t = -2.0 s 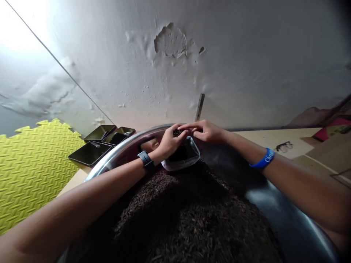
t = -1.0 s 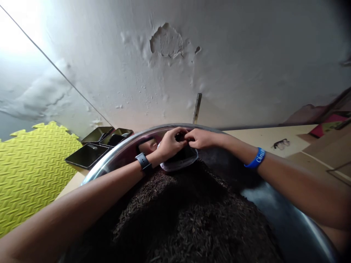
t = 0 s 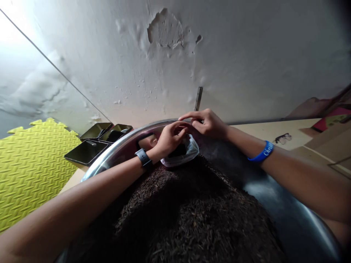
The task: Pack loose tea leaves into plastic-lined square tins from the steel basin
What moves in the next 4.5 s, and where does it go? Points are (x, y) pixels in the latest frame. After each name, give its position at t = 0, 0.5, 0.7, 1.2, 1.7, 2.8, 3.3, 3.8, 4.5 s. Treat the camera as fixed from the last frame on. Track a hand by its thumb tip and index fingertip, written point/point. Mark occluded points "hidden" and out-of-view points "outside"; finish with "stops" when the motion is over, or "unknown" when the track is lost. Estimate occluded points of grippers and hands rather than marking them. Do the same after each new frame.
handful of dark tea leaves: hidden hidden hidden hidden hidden (228, 240) (231, 219) (185, 135) (178, 126)
left hand: (188, 129)/(190, 126) (194, 137)/(197, 137) (197, 145)/(194, 145) (207, 152)/(206, 153) outside/(237, 217) outside/(244, 235) (240, 242)/(246, 219) (195, 140)/(197, 129) (188, 127)/(187, 122)
right hand: (194, 123)/(181, 120) (187, 131)/(179, 124) (184, 137)/(177, 130) (184, 141)/(177, 136) (185, 136)/(178, 134) stops

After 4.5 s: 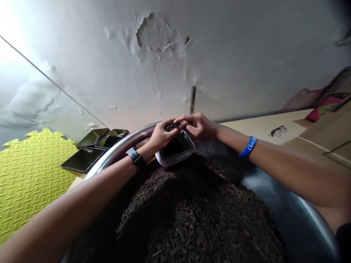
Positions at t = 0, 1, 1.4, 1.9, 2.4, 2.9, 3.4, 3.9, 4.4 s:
handful of dark tea leaves: (172, 127) (170, 128) (170, 129) (173, 130) (173, 130) (174, 132) stops
left hand: (181, 127)/(181, 122) (179, 129)/(181, 124) (181, 129)/(182, 126) (182, 134)/(183, 128) (183, 132)/(183, 128) (182, 135)/(180, 133) (183, 136)/(184, 130) stops
right hand: (187, 125)/(178, 124) (186, 128)/(175, 127) (186, 129)/(175, 128) (185, 137)/(185, 141) (188, 127)/(182, 132) (186, 133)/(172, 132) (187, 136)/(176, 138) (186, 133)/(173, 133) (185, 140)/(179, 145)

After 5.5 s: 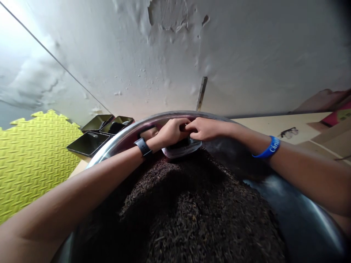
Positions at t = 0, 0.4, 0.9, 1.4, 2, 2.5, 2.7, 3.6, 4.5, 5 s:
left hand: (191, 130)/(192, 129) (190, 139)/(191, 144) (228, 247)/(225, 218) outside outside outside/(239, 260) outside/(231, 262) (226, 249)/(215, 218) outside/(238, 251) (201, 202)/(199, 191)
right hand: (192, 135)/(189, 139) (191, 123)/(181, 116) (190, 131)/(178, 127) (190, 131)/(179, 128) (190, 131)/(180, 128) (190, 131)/(179, 128) (190, 131)/(180, 128) (184, 132)/(174, 131) (163, 164)/(164, 163) (175, 143)/(176, 143)

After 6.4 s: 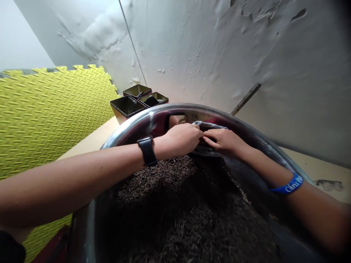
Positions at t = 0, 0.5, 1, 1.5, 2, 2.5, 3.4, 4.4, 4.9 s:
left hand: (201, 138)/(197, 142) (190, 155)/(193, 158) (198, 158)/(203, 157) stops
right hand: (203, 139)/(201, 140) (191, 171)/(198, 172) (200, 197)/(194, 189) (209, 146)/(205, 144) (206, 212)/(193, 192) (210, 201)/(194, 187) (191, 170)/(190, 169) (194, 229)/(189, 211) (206, 145)/(202, 138)

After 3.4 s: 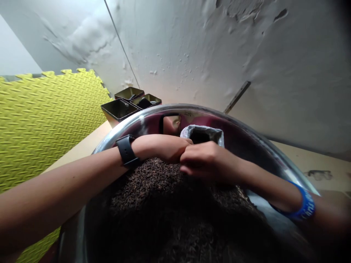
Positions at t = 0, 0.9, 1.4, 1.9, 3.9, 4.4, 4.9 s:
right hand: (185, 171)/(184, 170) (190, 231)/(185, 213) (201, 144)/(197, 138) (185, 164)/(189, 166) (214, 139)/(203, 143) (206, 142)/(198, 144) (184, 189)/(173, 170)

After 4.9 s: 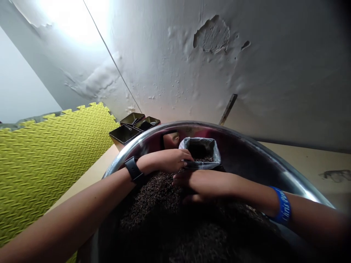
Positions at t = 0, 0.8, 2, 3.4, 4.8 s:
left hand: (188, 164)/(196, 165) (191, 163)/(195, 166) (189, 147)/(191, 150) (199, 153)/(200, 151) (196, 139)/(194, 136)
right hand: (187, 205)/(175, 187) (178, 210)/(171, 178) (191, 153)/(190, 150) (196, 151)/(197, 147) (200, 139)/(199, 140)

